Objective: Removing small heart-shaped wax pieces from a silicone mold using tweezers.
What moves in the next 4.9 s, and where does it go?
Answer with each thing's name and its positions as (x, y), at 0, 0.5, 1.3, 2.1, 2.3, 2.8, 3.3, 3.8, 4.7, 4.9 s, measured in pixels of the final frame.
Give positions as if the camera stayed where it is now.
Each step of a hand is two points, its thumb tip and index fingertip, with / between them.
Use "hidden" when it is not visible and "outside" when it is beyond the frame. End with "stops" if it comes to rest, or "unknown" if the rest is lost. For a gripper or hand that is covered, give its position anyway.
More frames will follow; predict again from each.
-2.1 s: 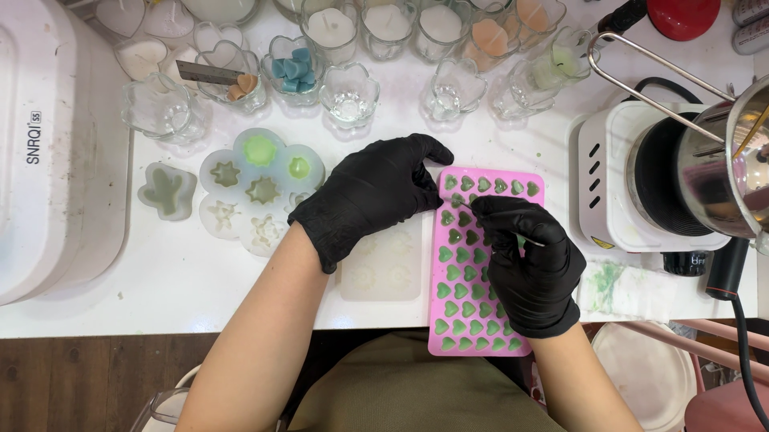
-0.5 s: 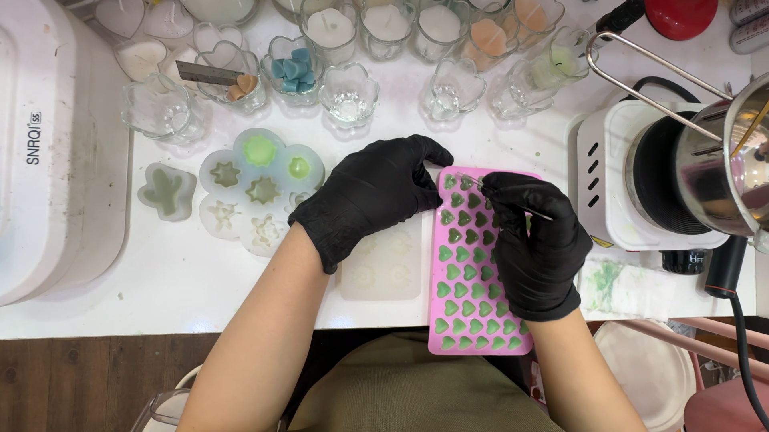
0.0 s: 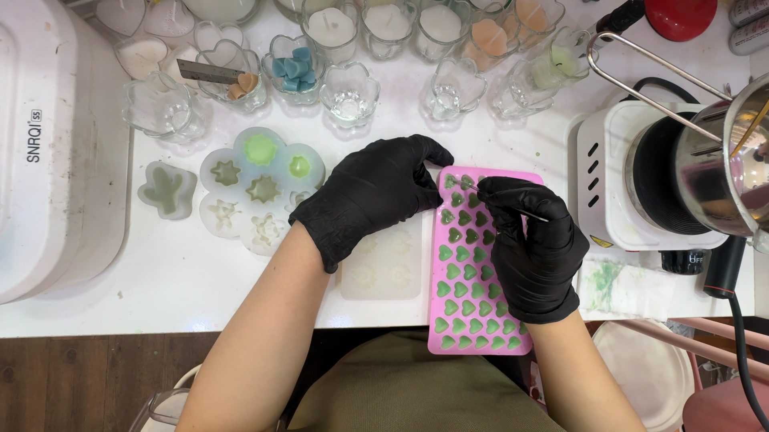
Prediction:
metal tweezers: (509, 204) (580, 215) (644, 268) (702, 381) (693, 377) (716, 369) (662, 358) (614, 332) (600, 300) (636, 301)
green-stained white tissue: (625, 289) (625, 289) (625, 289) (625, 289) (625, 289) (627, 309) (677, 331) (607, 285) (641, 321) (614, 266)
left hand: (447, 201)/(443, 165) (444, 202)/(443, 165) (435, 178)/(444, 157) (546, 254)/(581, 219) (576, 309)/(590, 283) (596, 334)/(590, 309) (646, 332)/(654, 287) (566, 284)/(569, 250) (554, 303)/(633, 303) (545, 265)/(613, 236)
right hand: (499, 206)/(509, 196) (544, 208)/(584, 208) (626, 260)/(656, 260) (697, 372)/(764, 401) (687, 371)/(737, 400) (717, 368)/(747, 377) (664, 348)/(670, 332) (643, 350)/(660, 332) (639, 305)/(633, 264) (676, 308)/(680, 267)

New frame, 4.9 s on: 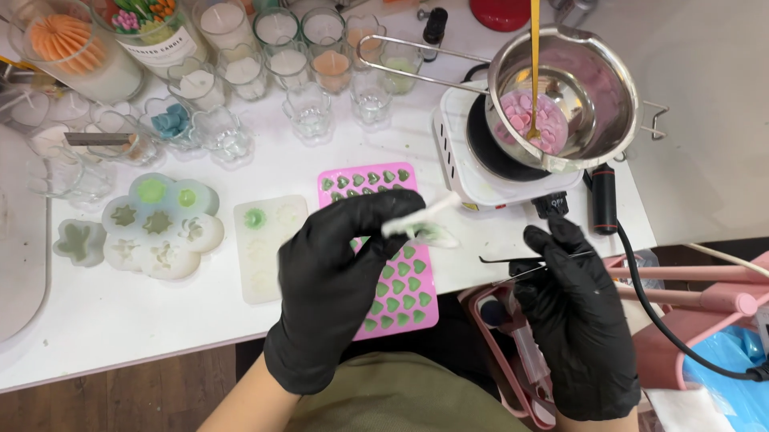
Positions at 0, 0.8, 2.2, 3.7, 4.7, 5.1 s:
metal tweezers: (535, 263) (608, 232) (585, 237) (594, 232) (474, 280) (455, 275)
pink silicone heart mold: (377, 250) (377, 250) (397, 249) (389, 219) stops
green-stained white tissue: (423, 223) (510, 247) (506, 238) (506, 238) (506, 238) hidden
left hand: (393, 240)/(407, 201) (474, 248)/(505, 220) (364, 305)/(370, 310) (335, 266)/(335, 277) (407, 319)/(405, 239) (388, 261)/(399, 251)
right hand: (556, 257)/(553, 222) (604, 253)/(616, 238) (468, 263)/(463, 261) (573, 244)/(603, 226) (500, 311)/(475, 272) (437, 299)/(408, 253)

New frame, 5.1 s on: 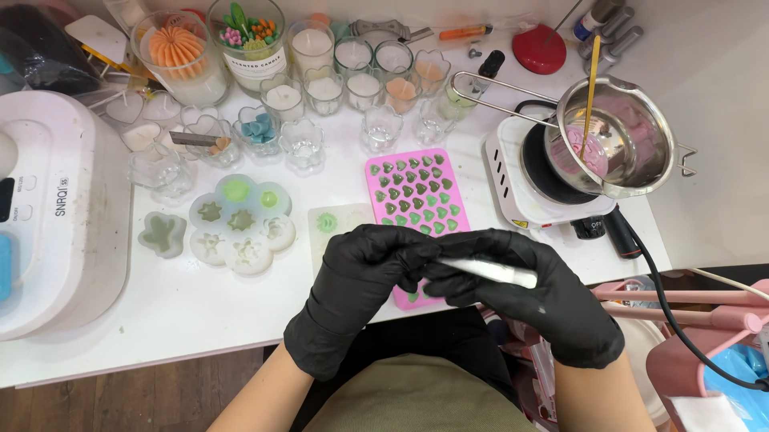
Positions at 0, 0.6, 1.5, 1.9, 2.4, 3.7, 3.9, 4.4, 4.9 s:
metal tweezers: (483, 270) (512, 216) (511, 193) (509, 193) (510, 193) (517, 195) (512, 206) (495, 216) (500, 222)
left hand: (422, 254)/(431, 247) (344, 168)/(351, 152) (350, 195)/(355, 168) (349, 194)/(357, 167) (351, 197)/(357, 168) (351, 194)/(356, 165) (353, 193)/(357, 166) (397, 215)/(410, 181) (439, 225)/(459, 196)
right hand: (471, 288)/(444, 247) (501, 215)/(508, 199) (501, 197)/(509, 190) (500, 199)/(507, 189) (501, 193)/(506, 189) (504, 198)/(514, 187) (499, 207)/(502, 201) (486, 215)/(487, 205) (487, 223)/(501, 212)

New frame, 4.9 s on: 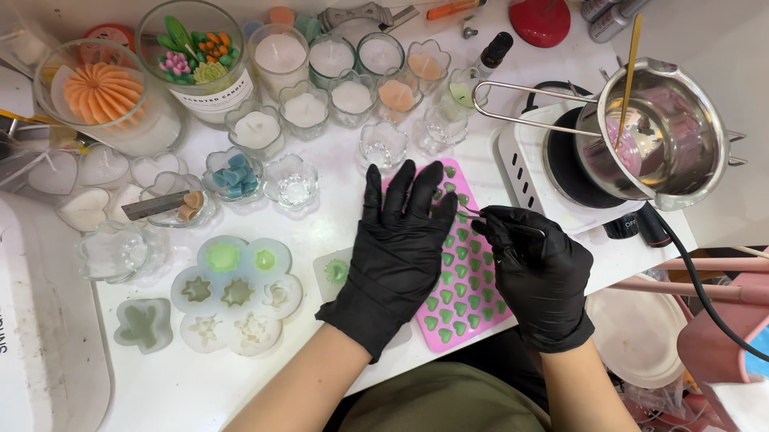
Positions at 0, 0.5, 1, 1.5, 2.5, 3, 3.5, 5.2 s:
metal tweezers: (502, 223) (490, 225) (486, 224) (488, 209) (487, 205) (480, 212) (480, 212) hidden
left hand: (432, 231)/(450, 196) (385, 214)/(420, 174) (375, 214)/(405, 172) (375, 215)/(405, 173) (373, 217)/(402, 174) (370, 216)/(401, 173) (371, 214)/(400, 171) outside
right hand: (487, 227)/(505, 214) (488, 236)/(483, 222) (490, 235)/(478, 221) (485, 219)/(483, 206) (487, 212)/(485, 198) (492, 220)/(477, 202) (495, 220)/(477, 203) unknown

